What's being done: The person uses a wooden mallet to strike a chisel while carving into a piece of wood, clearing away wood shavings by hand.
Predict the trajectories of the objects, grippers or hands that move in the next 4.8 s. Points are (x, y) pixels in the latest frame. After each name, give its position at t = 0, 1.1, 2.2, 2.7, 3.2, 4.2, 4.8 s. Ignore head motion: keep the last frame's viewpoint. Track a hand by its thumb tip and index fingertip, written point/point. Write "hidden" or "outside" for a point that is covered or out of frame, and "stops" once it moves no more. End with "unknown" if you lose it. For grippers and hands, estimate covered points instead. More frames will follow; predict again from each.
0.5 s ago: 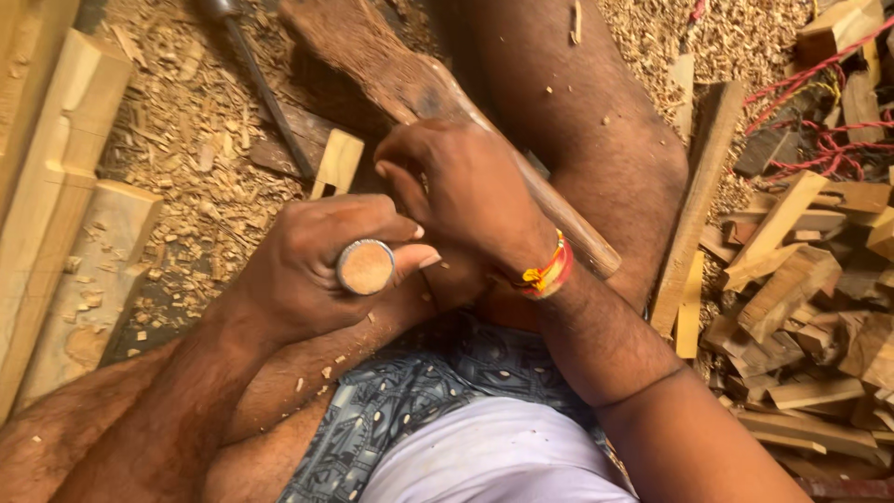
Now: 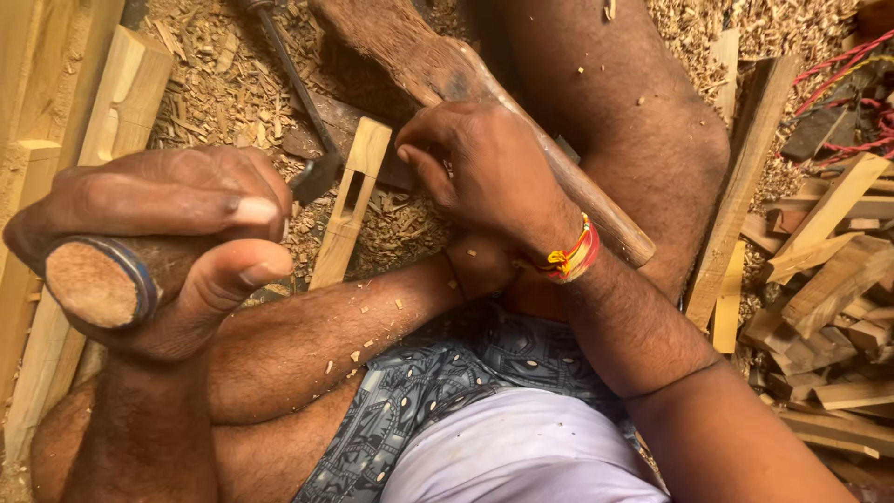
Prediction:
wide flat chisel with metal-ringed wooden handle: (182, 249) (236, 137) (188, 72) hidden hidden (151, 206) (151, 206)
long narrow chisel with wooden handle: (282, 56) (282, 56) (282, 56) (282, 56) outside (258, 88) (398, 111)
left hand: (272, 246)/(246, 211) (397, 244)/(385, 220) (224, 65)/(221, 59) (272, 117)/(201, 30) outside (346, 196)/(309, 155) (433, 205)/(421, 111)
right hand: (407, 156)/(408, 147) (98, 417)/outside (383, 141)/(386, 131) (298, 69)/(306, 46) (189, 96)/(208, 96) (135, 195)/(1, 171) outside

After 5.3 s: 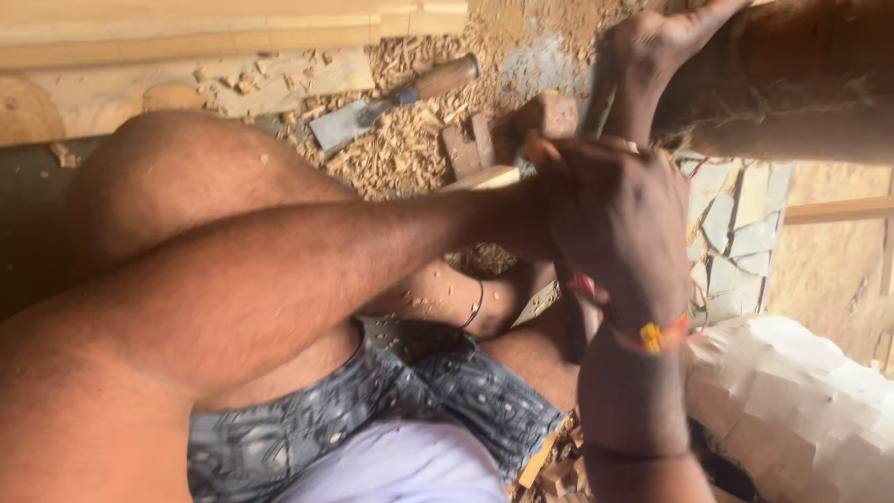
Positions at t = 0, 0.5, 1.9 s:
left hand: (626, 276)/(653, 259) (599, 272)/(629, 248) (645, 173)/(685, 68)
right hand: (556, 161)/(554, 161) (619, 169)/(584, 155) (508, 258)/(495, 243)

